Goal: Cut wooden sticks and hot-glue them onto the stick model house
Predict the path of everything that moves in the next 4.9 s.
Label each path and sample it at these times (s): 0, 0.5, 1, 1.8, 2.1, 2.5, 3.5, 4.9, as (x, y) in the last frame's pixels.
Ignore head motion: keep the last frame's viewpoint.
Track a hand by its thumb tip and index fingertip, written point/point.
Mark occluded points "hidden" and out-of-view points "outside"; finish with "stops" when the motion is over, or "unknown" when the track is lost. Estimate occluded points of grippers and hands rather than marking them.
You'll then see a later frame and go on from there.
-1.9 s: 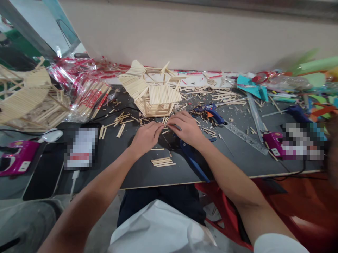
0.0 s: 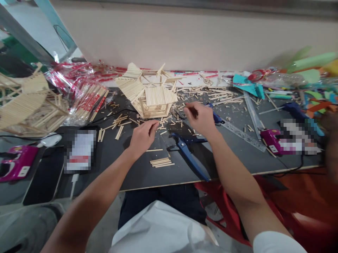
short wooden stick: (158, 125) (159, 125) (159, 126) (160, 126) (160, 126) (159, 124) (155, 149) (155, 149)
left hand: (158, 125)/(159, 123) (157, 124)/(160, 123) (158, 127)/(160, 124) (159, 127)/(161, 127) (159, 126)/(160, 126) (163, 124)/(161, 125) (151, 148)/(149, 149) (163, 141)/(161, 143)
right hand: (184, 109)/(185, 111) (174, 116)/(170, 120) (173, 120)/(170, 121) (200, 100)/(198, 104) (222, 94)/(220, 91) (201, 100)/(198, 95) (191, 105)/(193, 111) (189, 127)/(197, 133)

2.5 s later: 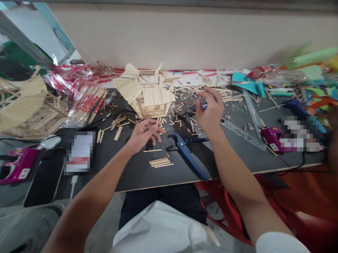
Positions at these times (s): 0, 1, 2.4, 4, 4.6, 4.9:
short wooden stick: (157, 124) (155, 149) stops
left hand: (161, 125)/(160, 125) (150, 148)/(148, 149) (162, 142)/(160, 143) unknown
right hand: (199, 100)/(196, 94) (189, 104)/(191, 111) (188, 127)/(196, 133) (172, 128)/(175, 129) (172, 129)/(174, 130) (172, 130)/(174, 132)

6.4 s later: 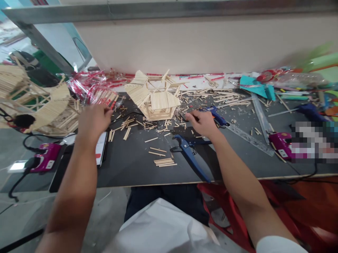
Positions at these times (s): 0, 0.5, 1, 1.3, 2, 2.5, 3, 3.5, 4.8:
long wooden chopstick: hidden hidden (80, 65) (121, 140) (160, 149) (189, 151) (211, 165) (207, 161) (204, 148)
long wooden chopstick: hidden hidden (78, 66) (121, 141) (157, 149) (156, 154) hidden hidden (139, 156)
clear and red chopstick wrapper: hidden hidden (86, 82) (124, 142) (147, 152) (147, 155) (91, 102) (73, 69) hidden
left hand: (114, 111)/(112, 113) (112, 111)/(109, 106) (92, 90)/(95, 93) (130, 143)/(131, 144) (139, 157)/(150, 152) (137, 158)/(149, 154) (93, 107)/(91, 109) (122, 72)/(116, 78) (132, 162)/(134, 154)
right hand: (186, 115)/(189, 123) (197, 106)/(197, 116) (195, 107)/(196, 118) (194, 108)/(195, 118) (177, 127)/(174, 126) (205, 149)/(202, 149) (238, 165)/(235, 166) (235, 160)/(231, 162) (230, 161)/(227, 160)

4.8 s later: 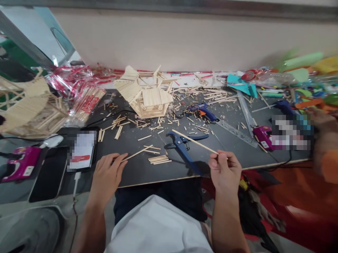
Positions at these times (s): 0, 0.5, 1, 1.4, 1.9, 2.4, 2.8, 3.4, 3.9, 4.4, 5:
long wooden chopstick: (198, 143) (159, 139) (138, 122) (145, 120) (144, 122) (145, 121) (146, 122) (146, 121) (146, 122) (143, 113) (156, 123)
left hand: (125, 162)/(127, 154) (162, 146)/(167, 145) (142, 105)/(146, 112) (146, 107)/(150, 113) (146, 110)/(150, 116) (146, 111)/(148, 118) (146, 111)/(147, 117) (146, 110)/(145, 116) (146, 110)/(144, 116) (145, 112)/(144, 119) (153, 127)/(151, 129)
right hand: (222, 154)/(219, 153) (180, 163)/(180, 163) (179, 135)/(177, 133) (151, 90)/(148, 90) (145, 94)/(142, 95) (144, 94)/(142, 96) (147, 92)/(145, 96) stops

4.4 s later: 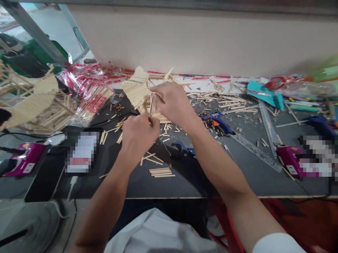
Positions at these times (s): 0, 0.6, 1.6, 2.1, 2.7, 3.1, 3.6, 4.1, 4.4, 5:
blue ratchet cutter: (189, 158) (189, 158) (189, 158) (189, 163) (184, 151) (176, 146) (172, 147) (171, 147) (169, 145) (159, 164)
long wooden chopstick: (148, 119) (156, 133) (159, 137) (158, 138) (160, 137) (159, 138) (158, 138) (157, 139) (156, 139) (146, 158)
left hand: (150, 118)/(149, 125) (158, 135)/(155, 137) (162, 136)/(159, 137) (155, 139)/(162, 140) (159, 136)/(162, 136) (160, 137)/(160, 141) (159, 139)/(161, 137) (158, 139)/(160, 136) (158, 139)/(159, 138) (147, 160)/(149, 161)

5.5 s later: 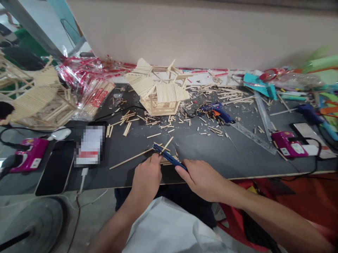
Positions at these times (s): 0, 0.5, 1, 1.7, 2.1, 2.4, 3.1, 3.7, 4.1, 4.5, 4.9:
blue ratchet cutter: (174, 162) (187, 159) (201, 150) (200, 146) stops
blue hot glue gun: (218, 112) (218, 112) (218, 112) (218, 112) (215, 110) (223, 107) (192, 55) (185, 60) (183, 65) (184, 63) (184, 68)
long wooden chopstick: (160, 155) (151, 149) (146, 154) (138, 161) stops
cut wooden stick piece: hidden hidden hidden hidden (176, 107) (182, 106) (174, 71) (177, 86) (171, 88) (161, 84) (149, 92)
left hand: (158, 159)/(159, 161) (152, 155)/(153, 155) (158, 132)/(159, 131) (164, 118)/(167, 115) (166, 122)/(171, 116) (171, 106)/(181, 102) (173, 82)/(172, 71) (182, 100)/(180, 78) (184, 104)/(177, 89) (168, 99)/(161, 76) (151, 105)/(148, 82)
right hand: (177, 166)/(184, 175) (192, 166)/(198, 172) (201, 157)/(212, 144) (213, 130)/(219, 122) (210, 116)/(219, 112) (219, 114)/(224, 113) (175, 74)/(183, 75) (176, 82)/(186, 85) (175, 86)/(185, 89) (179, 78)/(187, 81) (184, 80)/(189, 75)

